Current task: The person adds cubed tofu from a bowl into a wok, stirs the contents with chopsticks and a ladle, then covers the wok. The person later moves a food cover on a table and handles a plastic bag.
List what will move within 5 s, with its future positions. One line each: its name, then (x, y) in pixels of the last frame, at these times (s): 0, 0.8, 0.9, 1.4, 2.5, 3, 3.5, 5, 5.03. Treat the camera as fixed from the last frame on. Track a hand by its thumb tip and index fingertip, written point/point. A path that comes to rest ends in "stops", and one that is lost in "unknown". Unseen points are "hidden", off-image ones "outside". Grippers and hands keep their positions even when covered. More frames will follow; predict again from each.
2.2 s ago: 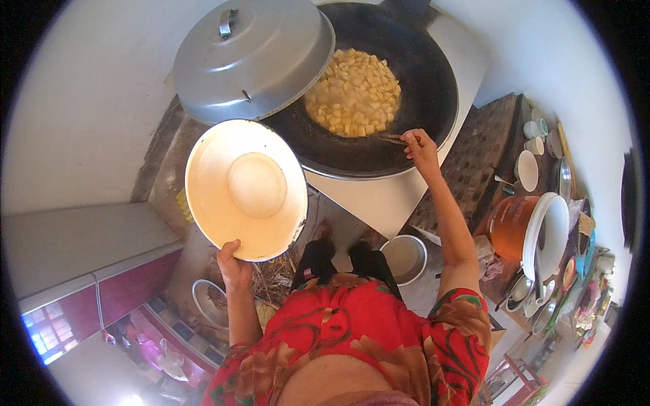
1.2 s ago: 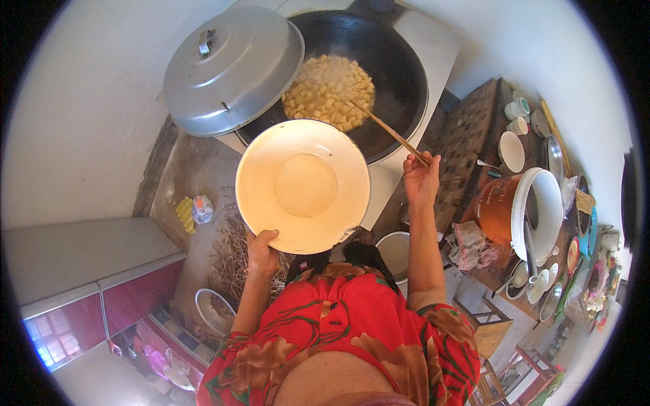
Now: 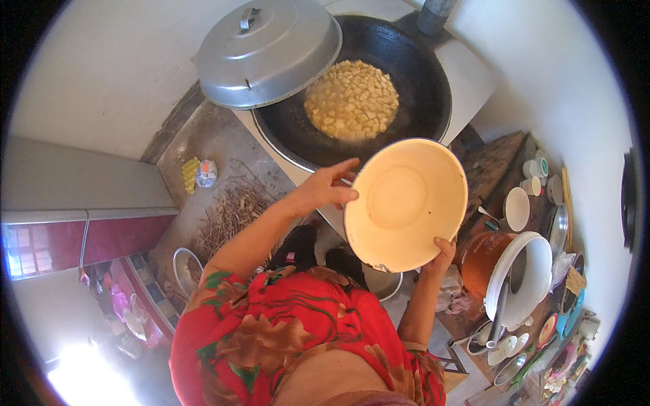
cream enamel basin: (405, 204) (426, 238) (421, 243) (399, 251) (386, 347) (383, 344) (385, 345) (387, 369) (387, 370)
large metal wok lid: (268, 51) (270, 55) (274, 56) (329, 80) (370, 104) stops
left hand: (352, 188)/(357, 164) (256, 22)/(249, 22) (258, 22)/(252, 25) (327, 36)/(319, 40) (377, 168)/(384, 153) (370, 218)/(388, 203) (366, 212)/(386, 201) (399, 291)/(417, 288) (403, 300)/(421, 297)
right hand: (438, 241)/(446, 216) (431, 271)/(441, 251) (426, 275)/(436, 255) (401, 294)/(412, 276) (372, 368)/(384, 357) (365, 373)/(374, 367) (367, 375)/(377, 369) (367, 394)/(376, 389) (369, 395)/(378, 391)

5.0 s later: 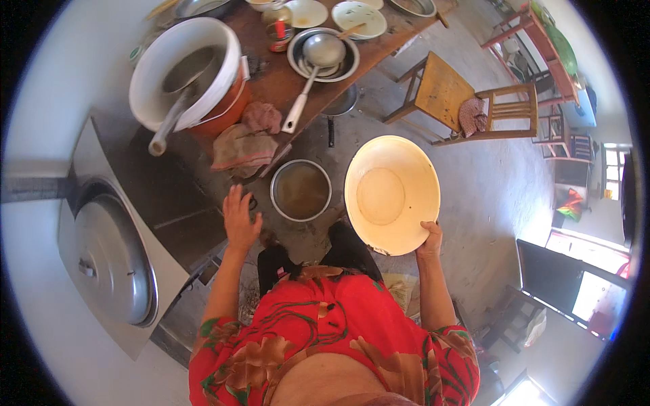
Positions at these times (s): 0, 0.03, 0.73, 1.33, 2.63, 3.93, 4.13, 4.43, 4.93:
cream enamel basin: (391, 195) (394, 193) (433, 151) (446, 137) (452, 106) (444, 89) stops
pair of wooden chopsticks: hidden hidden hidden hidden (485, 109) (449, 101) stops
left hand: (254, 214)/(245, 195) (266, 205)/(259, 185) (273, 167)/(270, 127) (261, 167)/(260, 130) (421, 132)/(416, 127) (423, 109)/(408, 114) (418, 122)/(410, 126) (437, 132)/(431, 132) (521, 126)/(515, 119)
right hand: (423, 225)/(423, 207) (425, 222)/(426, 203) (453, 184)/(458, 167) (466, 172)/(470, 155) (476, 127)/(480, 123) (463, 207)/(471, 197) (477, 256)/(478, 256) (474, 248)/(472, 250) (525, 218)/(527, 212)

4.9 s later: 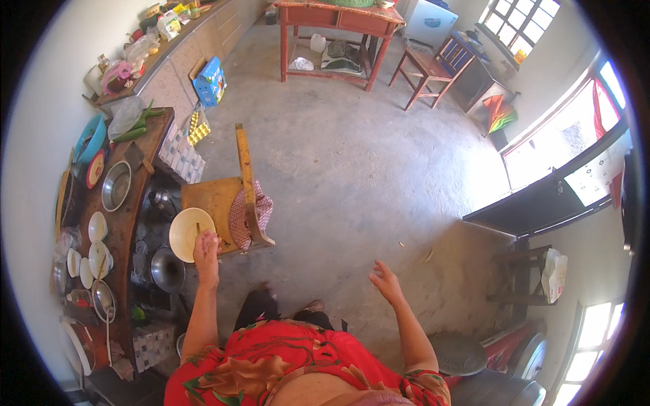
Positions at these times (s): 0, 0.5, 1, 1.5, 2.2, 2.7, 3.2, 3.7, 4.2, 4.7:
left hand: (214, 238)/(211, 231) (293, 169)/(291, 164) (346, 129)/(343, 125) (356, 185)/(346, 179) (365, 139)/(362, 149) (377, 109)/(371, 114) (379, 48)/(377, 46) (386, 12)/(381, 12) (381, 7)/(381, 8) (378, 15)/(377, 14)
right hand: (371, 277)/(377, 261) (410, 220)/(415, 208) (411, 254)/(405, 258) (418, 233)/(418, 244) (429, 163)/(428, 169) (433, 160)/(432, 163) (432, 100)/(433, 105) (424, 59)/(423, 62) (420, 42)/(419, 44) (414, 38)/(412, 40)

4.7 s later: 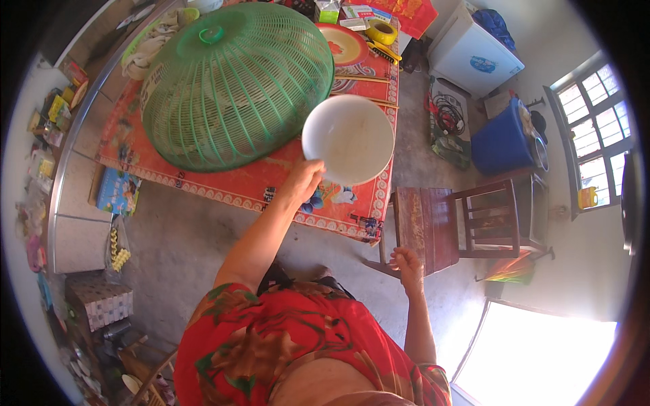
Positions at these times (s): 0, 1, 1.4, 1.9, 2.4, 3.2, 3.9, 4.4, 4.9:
large white ceramic bowl: (348, 140) (320, 198) (319, 194) (318, 195) (333, 200) (338, 203) (337, 201) (331, 194) (316, 181)
green mesh food cover: (237, 86) (237, 86) (237, 86) (237, 86) (237, 86) (238, 84) (236, 84) (204, 84) (107, 163)
left hand: (321, 168)/(325, 157) (283, 204)/(300, 191) (283, 201)/(298, 186) (285, 206)/(295, 186) (297, 198)/(295, 176) (211, 39)/(197, 47) (216, 33)/(203, 39) (121, 46)/(124, 52) (25, 185)/(31, 175)
right hand: (398, 256)/(395, 251) (365, 115)/(375, 95) (367, 130)/(375, 111) (379, 197)/(347, 183) (362, 216)/(350, 186) (364, 226)/(358, 194) (363, 223)/(356, 195) (358, 217)/(352, 192) (345, 197)/(336, 186)

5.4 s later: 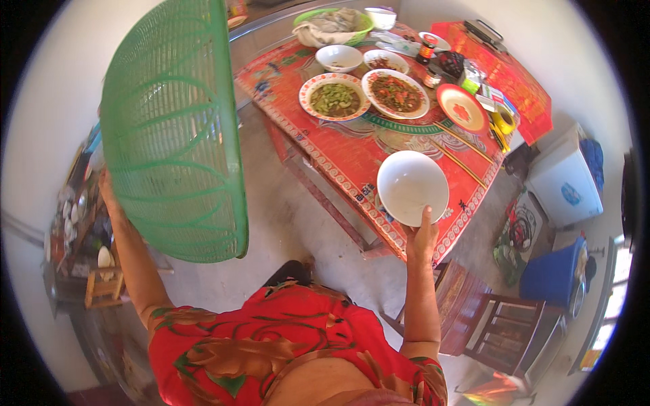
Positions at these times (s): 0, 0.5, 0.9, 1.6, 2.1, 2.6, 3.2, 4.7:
green mesh food cover: (175, 132) (192, 190) (210, 185) (190, 141) (210, 113) (232, 92) (275, 65) (359, 30)
left hand: (114, 160)/(121, 153) (137, 212)/(138, 211) (163, 200)/(164, 199) (150, 150)/(153, 150) (170, 117)/(172, 116) (199, 80)/(202, 79) (246, 51)/(248, 51) (331, 14)/(332, 15)
right hand: (428, 208)/(421, 202) (344, 238)/(344, 231) (260, 218)/(264, 219) (230, 114)/(233, 99) (265, 86)/(274, 74) (257, 90)/(267, 78) (260, 89)/(275, 83) (249, 96)/(251, 105)

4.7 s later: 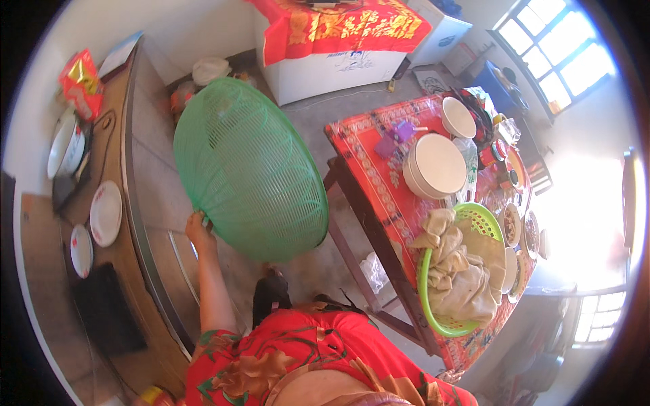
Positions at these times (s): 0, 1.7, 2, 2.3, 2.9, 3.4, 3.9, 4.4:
green mesh food cover: (251, 170) (356, 75) (384, 62) (409, 44) (432, 3) outside (387, 4) outside
left hand: (200, 213)/(200, 211) (313, 60)/(309, 61) (343, 44)/(343, 44) (371, 33)/(370, 33) outside outside outside outside
right hand: (422, 365)/(430, 359) (310, 137)/(317, 141) (324, 126)/(329, 132) (333, 108)/(337, 115) (374, 81)/(372, 86) (398, 72)/(398, 79) (416, 63)/(414, 69) (441, 70)/(439, 74)

